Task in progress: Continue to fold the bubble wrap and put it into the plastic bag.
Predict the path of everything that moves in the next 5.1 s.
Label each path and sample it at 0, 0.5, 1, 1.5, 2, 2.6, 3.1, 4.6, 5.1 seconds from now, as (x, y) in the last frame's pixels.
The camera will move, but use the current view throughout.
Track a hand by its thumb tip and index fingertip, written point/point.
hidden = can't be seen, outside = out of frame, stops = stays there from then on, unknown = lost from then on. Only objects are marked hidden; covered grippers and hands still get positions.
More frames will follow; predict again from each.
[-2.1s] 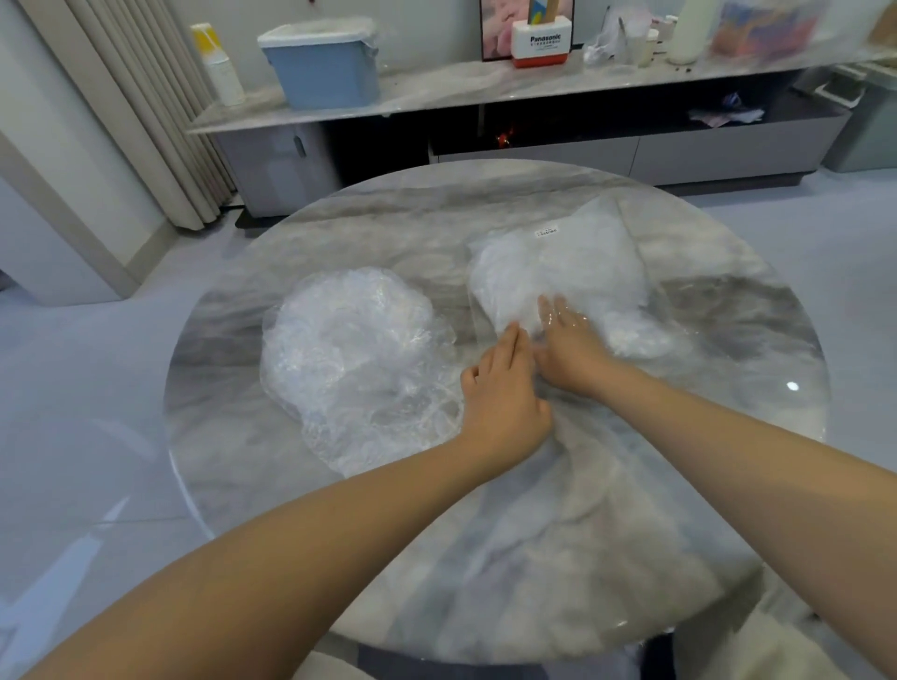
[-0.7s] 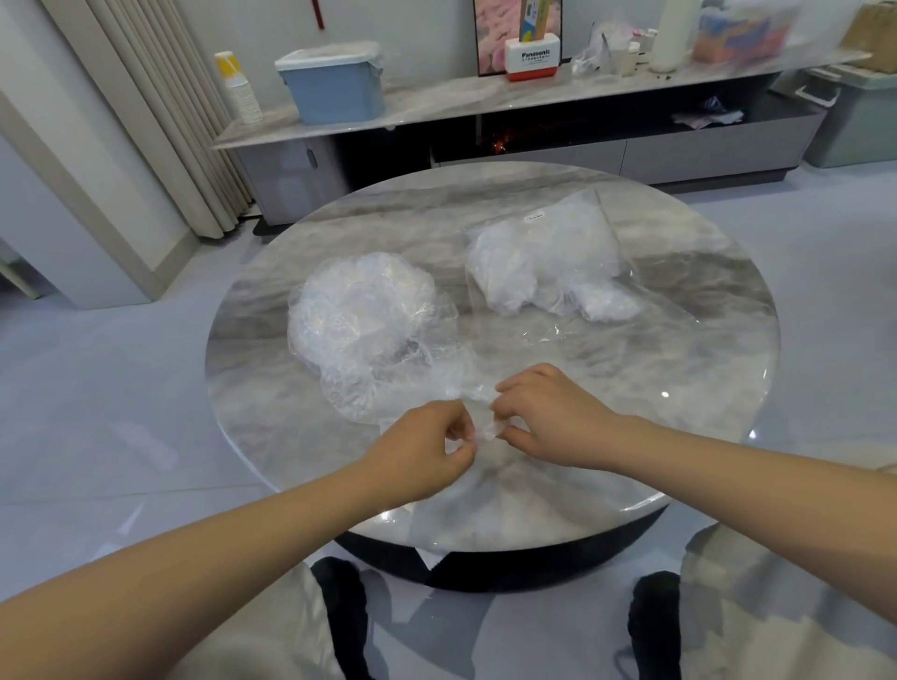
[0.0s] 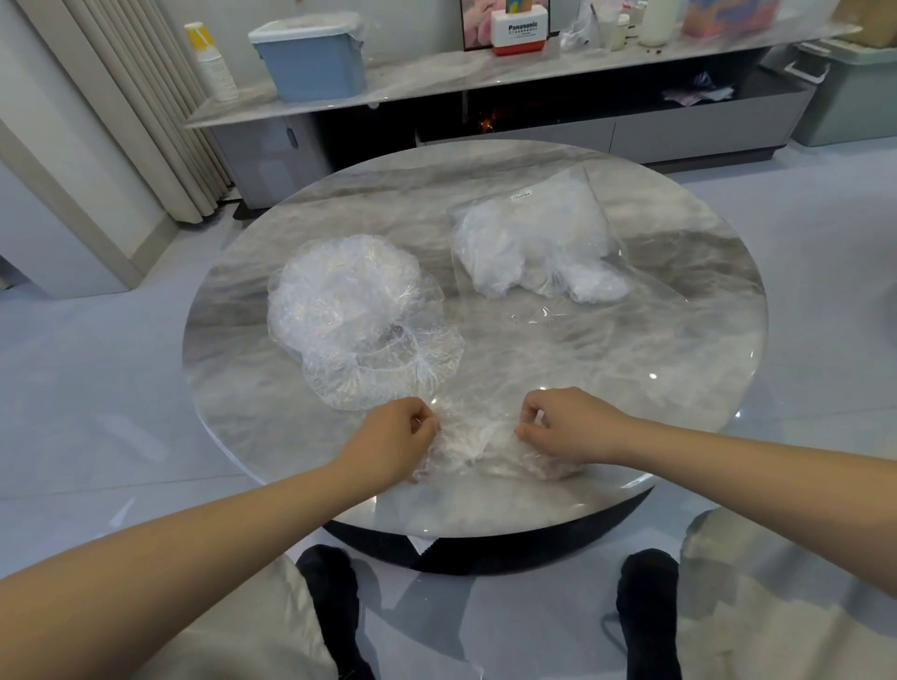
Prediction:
left hand: (431, 413)/(432, 430) (430, 408)/(418, 399) (457, 480)/(457, 456) (474, 459)/(478, 415) (480, 501)/(492, 424) (474, 412)/(459, 430) (493, 475)/(499, 414) (498, 469)/(500, 433) (482, 423)/(471, 421)
right hand: (514, 421)/(524, 425) (519, 421)/(520, 401) (521, 449)/(499, 439) (526, 489)/(483, 448) (484, 439)/(495, 450) (484, 427)/(535, 424) (495, 423)/(533, 431) (510, 450)/(513, 447) (488, 414)/(501, 397)

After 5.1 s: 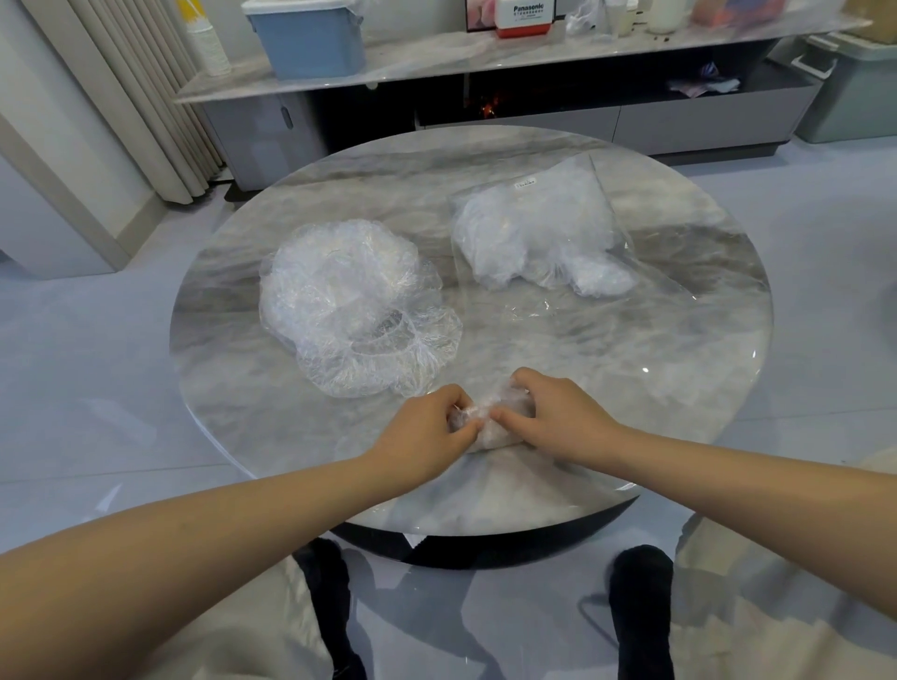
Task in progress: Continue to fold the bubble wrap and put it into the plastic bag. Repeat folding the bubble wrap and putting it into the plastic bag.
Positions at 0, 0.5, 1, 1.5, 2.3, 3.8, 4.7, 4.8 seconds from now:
clear plastic wrap cover: (491, 419) (491, 429) (497, 381) (530, 285) (498, 261) (495, 273) stops
clear plastic wrap cover: (381, 351) (381, 351) (381, 351) (381, 351) (381, 351) (380, 347) (441, 388) (444, 394)
left hand: (482, 418)/(470, 416) (475, 417)/(470, 415) (474, 354)/(476, 359) (489, 301)/(491, 285) (523, 312)/(500, 267) (433, 382)/(429, 348) (478, 465)/(464, 415) (473, 484)/(458, 424)
right hand: (488, 409)/(501, 391) (495, 408)/(471, 365) (479, 366)/(480, 358) (552, 282)/(546, 279) (505, 262)/(488, 248) (488, 373)/(469, 332) (496, 399)/(488, 409) (500, 402)/(495, 416)

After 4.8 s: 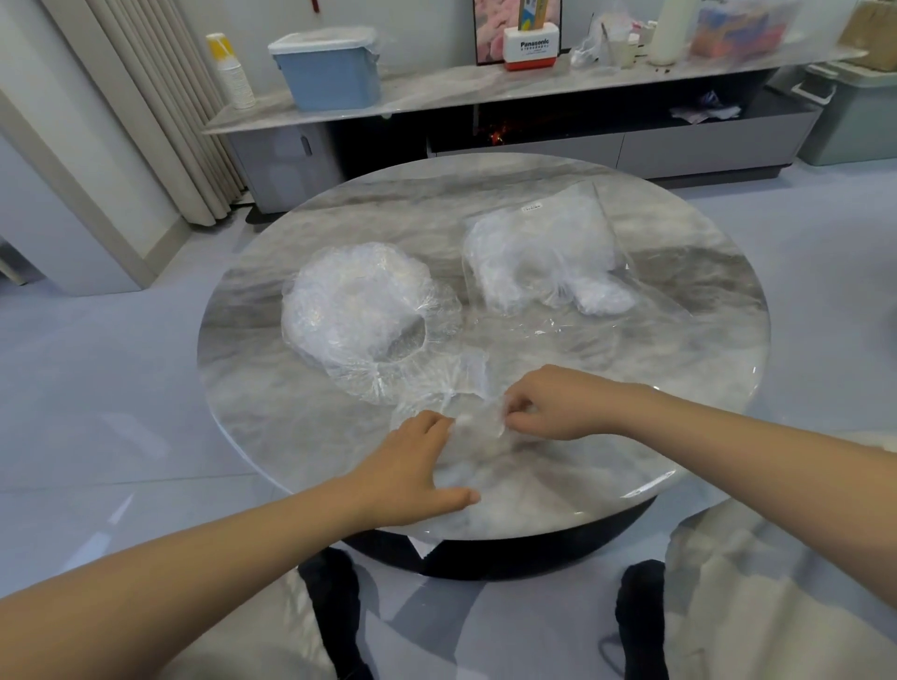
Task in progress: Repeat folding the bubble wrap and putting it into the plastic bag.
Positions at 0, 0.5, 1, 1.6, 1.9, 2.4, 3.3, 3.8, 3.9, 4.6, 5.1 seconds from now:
clear plastic wrap cover: (454, 407) (468, 430) (473, 433) (473, 435) (466, 453) (467, 429) (512, 435) (502, 417) (499, 417) (482, 442) (490, 439)
left hand: (480, 491)/(467, 436) (431, 412)/(417, 437) (423, 417)/(414, 437) (441, 447)/(456, 409) (462, 488)/(461, 411) (426, 452)/(447, 424) (501, 498)/(538, 419) (500, 446)/(496, 474) (493, 431)/(472, 466) (456, 408)/(443, 439) (486, 459)/(476, 424)
right hand: (506, 415)/(502, 428) (502, 459)/(524, 449) (506, 425)/(536, 453) (490, 428)/(483, 381) (488, 485)/(469, 413) (502, 424)/(518, 444) (539, 443)/(515, 448) (515, 425)/(502, 440) (492, 423)/(498, 452) (492, 423)/(523, 443) (494, 425)/(526, 435)

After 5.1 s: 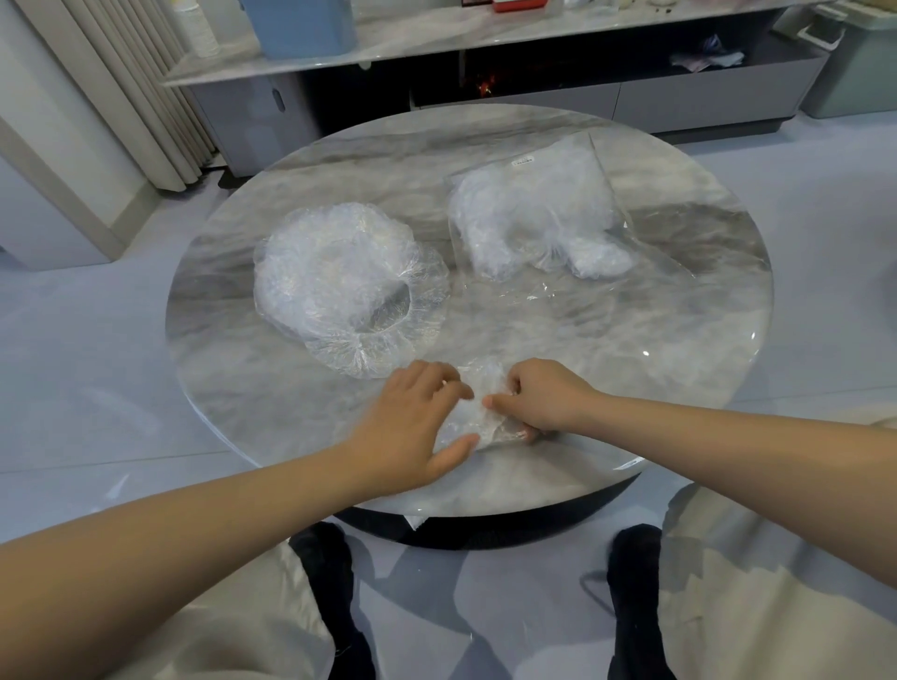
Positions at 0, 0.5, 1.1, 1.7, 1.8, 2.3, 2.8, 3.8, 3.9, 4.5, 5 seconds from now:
clear plastic wrap cover: (479, 411) (485, 418) (475, 413) (491, 420) (493, 419) (492, 420) (477, 397) (537, 270) (542, 263) (515, 233) (498, 245)
left hand: (475, 432)/(464, 395) (464, 438)/(472, 431) (445, 399)/(449, 375) (485, 472)/(487, 397) (485, 474)/(487, 395) (488, 480)/(495, 401) (452, 384)/(462, 365) (504, 296)/(503, 276) (508, 298)/(510, 278) (498, 326)/(493, 337) (487, 331)/(483, 339)
right hand: (483, 395)/(517, 406) (481, 442)/(477, 402) (491, 401)/(510, 399) (509, 422)/(506, 402) (505, 407)/(508, 393) (498, 408)/(484, 378) (487, 395)/(493, 384) (570, 284)/(562, 278) (576, 285)/(566, 276) (525, 237)/(527, 216) (494, 254)/(507, 233)

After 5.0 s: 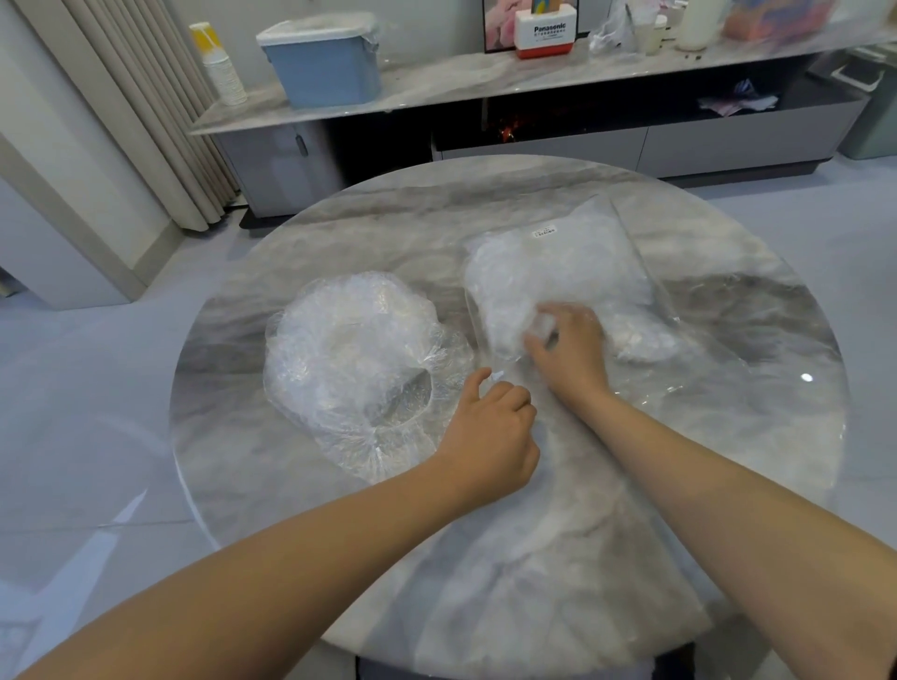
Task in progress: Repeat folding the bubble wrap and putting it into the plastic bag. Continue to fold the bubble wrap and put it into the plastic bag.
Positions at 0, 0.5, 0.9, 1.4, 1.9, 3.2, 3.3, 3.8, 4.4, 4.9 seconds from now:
clear plastic wrap cover: (397, 411) (397, 411) (399, 405) (408, 456) (451, 526) (489, 508) (498, 500) (484, 517) (479, 512) (487, 532)
left hand: (520, 435)/(514, 436) (500, 469)/(500, 440) (450, 485)/(453, 429) (431, 514)/(449, 490) (460, 598)/(455, 551) (429, 512)/(419, 484) (444, 539)/(446, 516) (481, 642)/(506, 509) (473, 551)/(477, 595) (455, 490)/(442, 527)
right hand: (525, 332)/(538, 306) (534, 368)/(551, 321) (531, 476)/(514, 408) (494, 527)/(459, 457) (486, 540)/(479, 541) (561, 510)/(546, 464) (569, 512)/(558, 482) (533, 558)/(504, 549) (531, 568)/(507, 523) (512, 532)/(547, 553)

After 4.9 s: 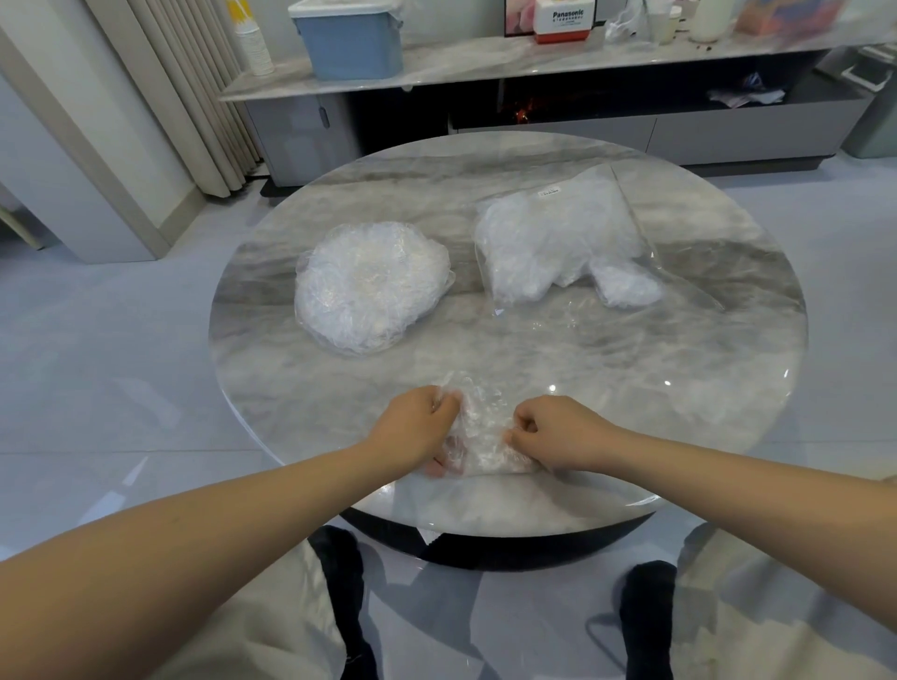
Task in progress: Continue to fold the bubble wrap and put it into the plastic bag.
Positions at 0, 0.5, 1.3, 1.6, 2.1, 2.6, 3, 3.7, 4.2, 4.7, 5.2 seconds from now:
clear plastic wrap cover: (484, 428) (493, 445) (493, 450) (496, 447) (491, 431) (489, 434) (491, 402) (561, 282) (565, 281) (553, 261) hidden
clear plastic bag with label: (562, 243) (562, 243) (562, 243) (562, 243) (562, 243) (562, 243) (562, 243) (559, 232) (566, 235) (533, 234) (527, 237)
left hand: (459, 389)/(446, 419) (492, 457)/(493, 395) (497, 484)/(495, 410) (504, 453)/(487, 448) (472, 414)/(474, 417) (479, 433)/(463, 408) (488, 395)/(471, 396) (515, 290)/(520, 289) (551, 315)/(530, 271) (550, 331)/(528, 280) (557, 341)/(534, 287)
right hand: (505, 429)/(532, 440) (500, 439)/(521, 438) (496, 476)/(494, 448) (495, 433)/(498, 434) (496, 436)/(502, 413) (495, 435)/(504, 411) (480, 393)/(475, 381) (576, 280)/(572, 275) (571, 288)/(579, 248) (553, 270)/(554, 273) (513, 307)/(509, 269)

